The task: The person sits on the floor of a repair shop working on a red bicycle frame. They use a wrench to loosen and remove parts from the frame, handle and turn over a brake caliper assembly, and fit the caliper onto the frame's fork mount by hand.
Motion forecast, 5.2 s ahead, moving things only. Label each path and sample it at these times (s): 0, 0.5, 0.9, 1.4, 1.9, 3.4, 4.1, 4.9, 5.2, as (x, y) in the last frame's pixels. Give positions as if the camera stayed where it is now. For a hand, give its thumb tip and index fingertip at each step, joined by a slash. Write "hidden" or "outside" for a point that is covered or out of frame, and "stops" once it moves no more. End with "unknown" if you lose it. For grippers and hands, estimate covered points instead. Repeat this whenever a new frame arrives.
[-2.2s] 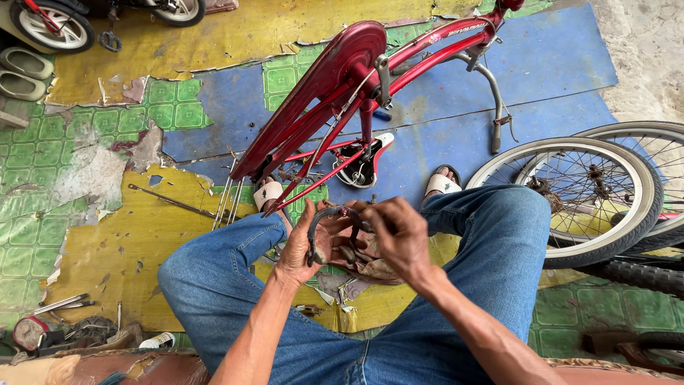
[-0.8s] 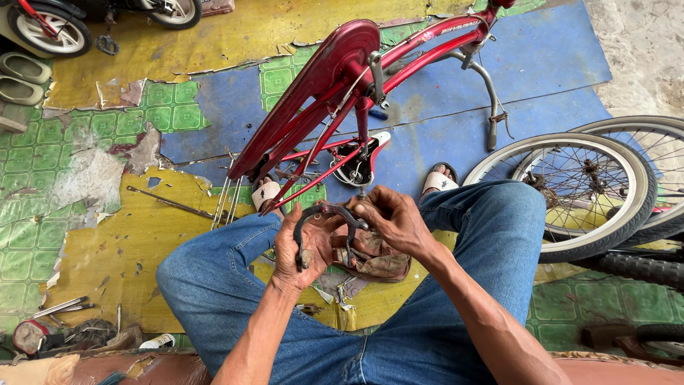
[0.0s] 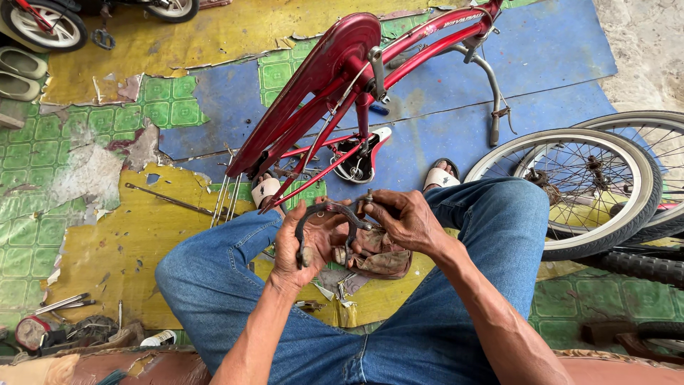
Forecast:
dark metal brake caliper: (330, 219) (325, 215) (327, 218) (343, 214) (345, 212) (335, 220) (342, 222) (340, 214) (337, 212)
left hand: (299, 201)/(346, 205) (284, 197)/(340, 192) (300, 201)/(336, 195) (330, 216)/(346, 200) (333, 214)/(345, 195) (319, 203)/(342, 215) (318, 199)/(349, 216) (321, 196)/(349, 207) (322, 196)/(342, 218)
right hand: (368, 207)/(365, 204) (369, 203)/(363, 198) (359, 216)/(358, 203) (332, 232)/(340, 229) (336, 239)/(339, 235) (356, 214)/(354, 200) (375, 207)/(369, 198) (356, 208)/(355, 192) (344, 212)/(345, 201)

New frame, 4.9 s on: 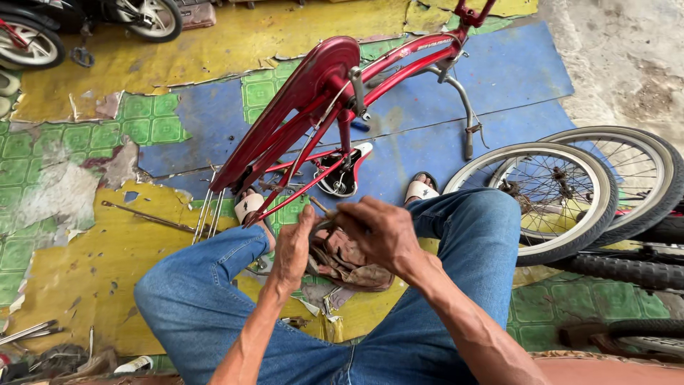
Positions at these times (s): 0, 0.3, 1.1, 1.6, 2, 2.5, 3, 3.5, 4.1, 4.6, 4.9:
dark metal brake caliper: (324, 226) (321, 225) (317, 231) (310, 235) (309, 228) (310, 230) (314, 229) (320, 230) (325, 229) (327, 223) (328, 221)
left hand: (306, 209)/(333, 220) (306, 209)/(326, 231) (305, 218)/(323, 226) (294, 220)/(320, 229) (286, 212)/(308, 214) (287, 215)/(311, 216) (292, 219)/(317, 228) (310, 232)/(323, 225) (318, 242)/(316, 220) (322, 241)/(318, 226) (328, 237)/(323, 227)
right hand: (340, 219)/(339, 204) (328, 223)/(329, 212) (326, 220)/(325, 208) (340, 224)/(335, 214) (341, 224)/(338, 205) (335, 222)/(334, 206) (342, 216)/(339, 204) (333, 226)/(332, 223) (341, 234)/(331, 234) stops

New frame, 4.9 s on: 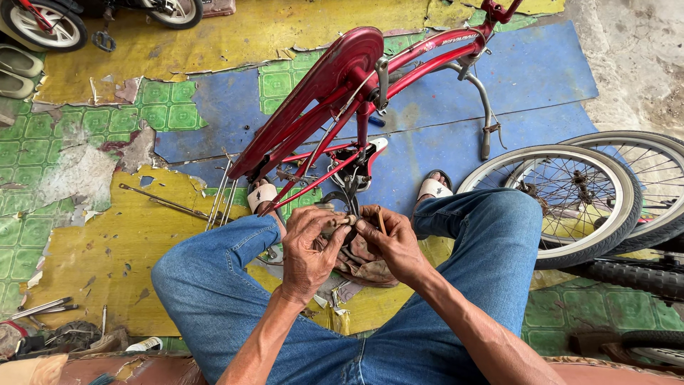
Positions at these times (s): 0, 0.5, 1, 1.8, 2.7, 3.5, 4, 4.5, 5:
dark metal brake caliper: (347, 213) (351, 212) (358, 210) (361, 209) (423, 159) (443, 171) (603, 63) outside outside
small brown sandpaper strip: (382, 221) (384, 216) (397, 207) (396, 210) (451, 162) (467, 180) (649, 68) outside outside
left hand: (346, 229)/(342, 218) (348, 229)/(347, 219) (319, 210)/(322, 203) (351, 219)/(353, 206) (353, 179)/(348, 171) (367, 180)/(366, 177) (469, 28)/(458, 41) outside outside
right hand: (359, 224)/(352, 222) (366, 221)/(355, 217) (374, 210)/(366, 210) (368, 213)/(368, 216) (433, 159)/(428, 162) (448, 171)/(443, 172) (621, 63)/(612, 72) outside outside

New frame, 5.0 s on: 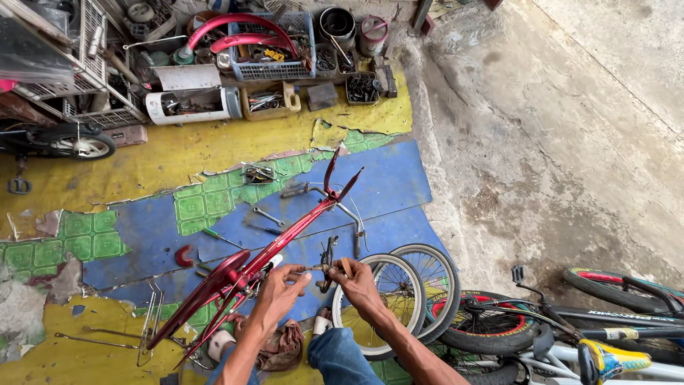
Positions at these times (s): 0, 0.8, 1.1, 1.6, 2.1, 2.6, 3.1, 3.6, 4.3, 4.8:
dark metal brake caliper: (327, 265) (353, 231) (358, 204) (361, 155) (364, 104) (395, 70) (381, 83) (387, 107) (338, 151) (320, 170)
small brown sandpaper strip: (346, 267) (372, 237) (379, 208) (382, 156) (427, 94) (450, 62) (413, 72) (392, 94) (327, 146) (328, 152)
left hand: (310, 276)/(305, 269) (335, 241)/(335, 241) (348, 217)/(347, 219) (356, 158)/(357, 164) (362, 106)/(365, 112) (397, 72)/(397, 79) (382, 85)/(385, 93) (390, 110)/(392, 115) (341, 152)/(344, 155) (317, 171)/(319, 174)
right hand: (331, 272)/(333, 272) (355, 237)/(358, 241) (362, 208)/(370, 215) (364, 157)/(370, 167) (416, 97)/(412, 104) (444, 67)/(437, 72) (408, 74)/(410, 80) (387, 94)/(386, 101) (325, 149)/(320, 148) (318, 163)/(312, 168)

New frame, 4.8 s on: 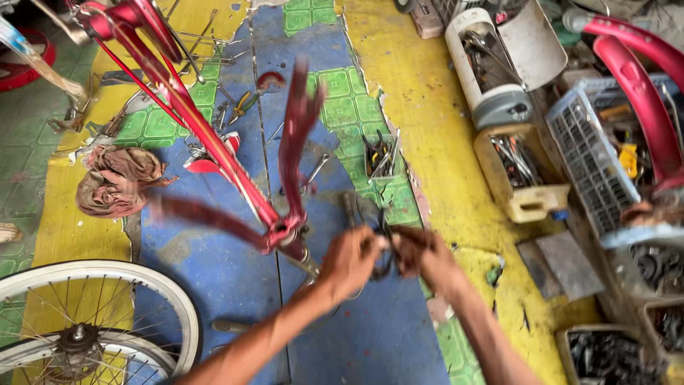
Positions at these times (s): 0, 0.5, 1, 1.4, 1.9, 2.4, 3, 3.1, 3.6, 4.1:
dark metal brake caliper: (382, 246) (381, 213) (381, 211) (382, 236) (358, 235) (367, 253) (354, 276) (355, 275) (400, 218) (397, 233)
small brown sandpaper strip: (425, 264) (407, 263) (398, 265) hidden hidden hidden hidden hidden hidden hidden
red bicycle fork with handlebar: (262, 182) (262, 182) (262, 182) (262, 182) (262, 182) (263, 165) stops
left hand: (377, 237)/(373, 243) (347, 227)/(343, 226) (361, 228)/(352, 217) (381, 261)/(369, 254) (357, 252)/(341, 236) (306, 220)/(319, 226) (338, 219)/(354, 217) (343, 222)/(360, 218) (349, 275)/(358, 228) (380, 278)/(383, 247)
right hand: (395, 236)/(388, 229) (419, 205)/(409, 190) (413, 213)/(400, 193) (406, 236)/(395, 226) (384, 233)/(369, 226) (370, 270)/(359, 254) (355, 258)/(337, 241) (348, 263)/(333, 248) (396, 212)/(385, 208) (387, 214)/(371, 204)

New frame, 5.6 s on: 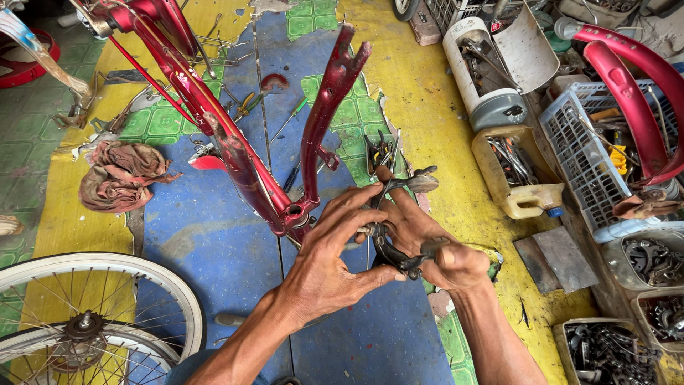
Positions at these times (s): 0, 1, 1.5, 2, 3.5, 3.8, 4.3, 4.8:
dark metal brake caliper: (398, 230) (382, 224) (380, 223) (385, 225) (360, 232) (372, 233) (385, 230) (385, 231)
small brown sandpaper strip: (384, 174) (368, 177) (371, 175) hidden hidden hidden hidden hidden
left hand: (396, 275)/(386, 214) (378, 259)/(373, 227) (370, 229)/(357, 188) (391, 275)/(362, 188) (297, 239)/(300, 236) (325, 235)/(324, 221) (332, 230)/(335, 221) (333, 230)/(326, 228)
right hand: (445, 261)/(377, 173) (451, 229)/(365, 178) (470, 215)/(368, 182) (466, 206)/(364, 187) (359, 262)/(370, 181) (387, 250)/(379, 184) (395, 261)/(393, 178) (398, 240)/(382, 184)

